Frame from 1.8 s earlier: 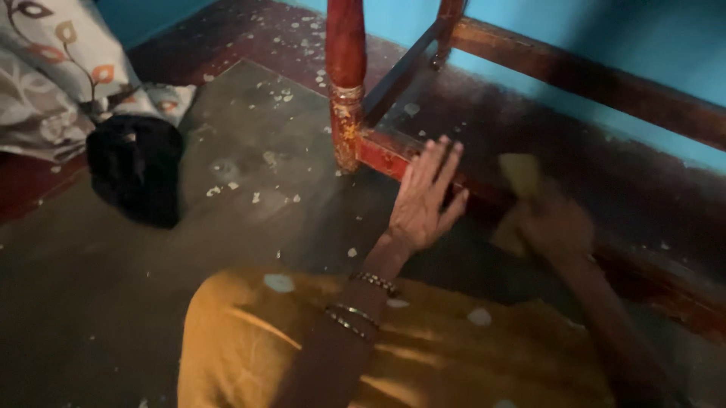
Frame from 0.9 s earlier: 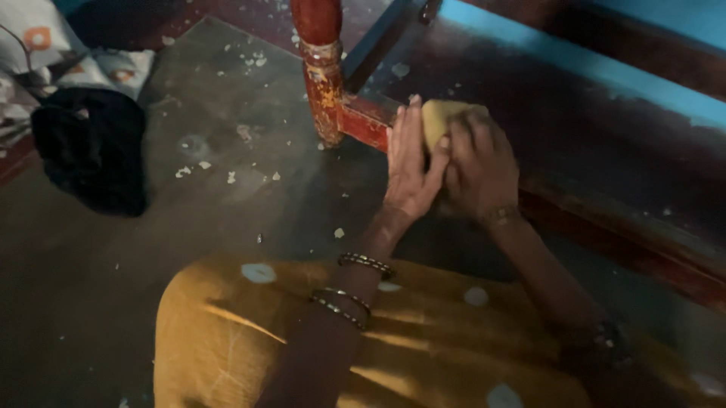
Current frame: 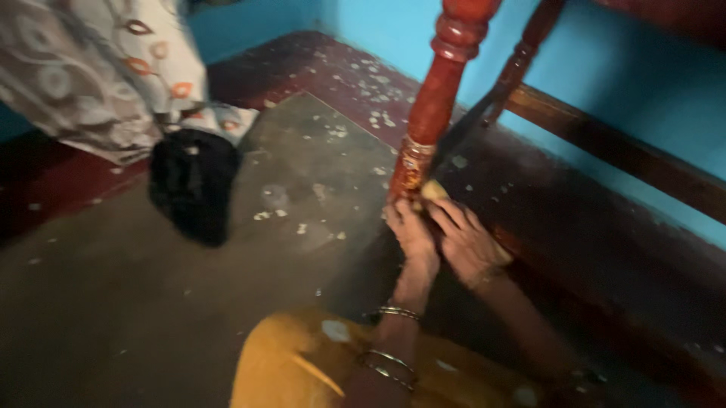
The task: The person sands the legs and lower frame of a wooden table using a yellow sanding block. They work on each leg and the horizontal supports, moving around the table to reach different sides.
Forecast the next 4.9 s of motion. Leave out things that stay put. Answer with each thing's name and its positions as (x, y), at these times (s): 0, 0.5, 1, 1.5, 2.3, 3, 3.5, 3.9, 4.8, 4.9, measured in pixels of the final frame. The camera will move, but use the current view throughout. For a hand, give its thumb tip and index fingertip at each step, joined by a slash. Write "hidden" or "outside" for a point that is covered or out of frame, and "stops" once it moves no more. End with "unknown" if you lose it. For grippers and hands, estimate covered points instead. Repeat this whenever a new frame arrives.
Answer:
yellow sanding pad: (434, 196) (477, 107) (495, 124) outside outside outside outside (483, 20) (469, 32) (469, 29)
left hand: (400, 196)/(397, 187) (487, 39)/outside (483, 29)/outside (472, 49)/(448, 14) (487, 41)/outside (506, 20)/outside (508, 21)/outside (475, 43)/outside outside outside
right hand: (444, 244)/(433, 221) (512, 64)/(495, 43) (506, 112)/(506, 66) (435, 6)/outside (462, 18)/outside (501, 26)/outside (496, 31)/outside (472, 62)/(446, 11) (433, 19)/(444, 2) (430, 27)/(440, 10)

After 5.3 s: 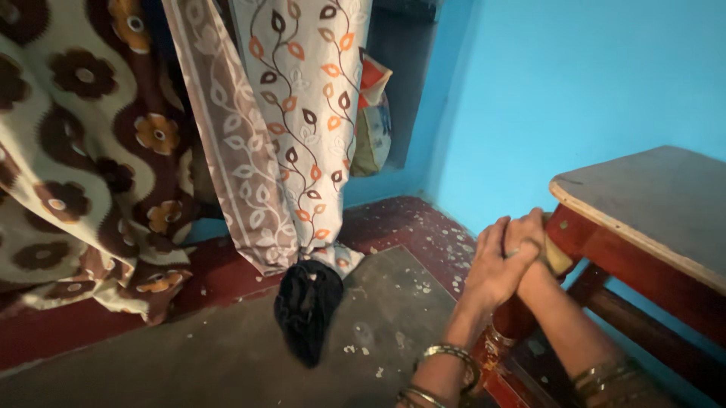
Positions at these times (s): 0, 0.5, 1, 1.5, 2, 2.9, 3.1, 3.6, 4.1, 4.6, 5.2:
yellow sanding pad: (552, 252) (547, 242) (536, 257) (527, 370) (567, 311) (533, 334) (556, 327) (531, 315) (565, 328) (535, 329) (563, 313)
left hand: (538, 249)/(501, 219) (566, 289)/(514, 223) (571, 318)/(534, 254) (558, 354)/(527, 287) (582, 268)/(534, 213) (586, 268)/(544, 218) (585, 271)/(543, 219) (576, 266)/(538, 218) (580, 273)/(542, 220) (579, 266)/(539, 221) (588, 277)/(545, 222)
right hand: (509, 249)/(513, 236) (496, 278)/(491, 251) (506, 281)/(508, 258) (526, 339)/(537, 309) (569, 242)/(545, 233) (562, 282)/(546, 271) (553, 258)/(529, 250) (536, 310)/(544, 297) (554, 268)/(532, 265) (564, 303)/(563, 289) (571, 241)/(538, 239)

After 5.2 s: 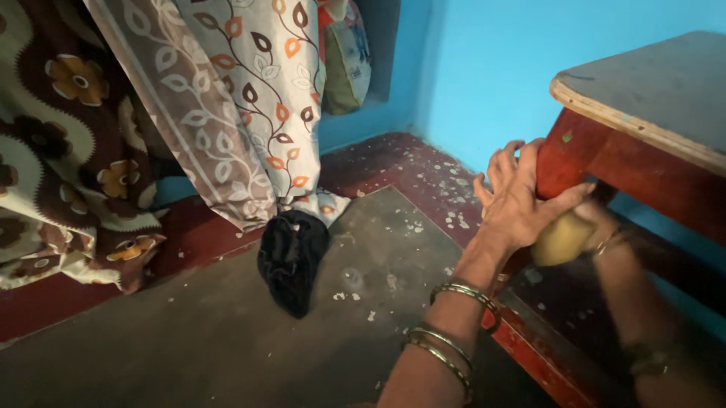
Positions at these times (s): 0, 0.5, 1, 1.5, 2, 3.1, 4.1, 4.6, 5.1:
yellow sanding pad: (561, 238) (533, 252) (489, 274) (506, 225) (494, 231) (493, 237) (595, 324) (534, 260) (517, 305)
left hand: (592, 197)/(545, 140) (580, 191)/(525, 147) (487, 203)/(455, 204) (497, 161)/(482, 164) (512, 168)/(501, 161) (500, 181)/(503, 175) (611, 282)/(592, 262) (582, 206)/(523, 156) (577, 197)/(532, 144)
right hand: (573, 160)/(537, 161) (554, 219)/(558, 205) (520, 259)/(520, 238) (551, 208)/(536, 199) (553, 221)/(536, 198) (553, 226)/(535, 195) (622, 281)/(593, 269) (565, 194)/(538, 193) (517, 234)/(507, 224)

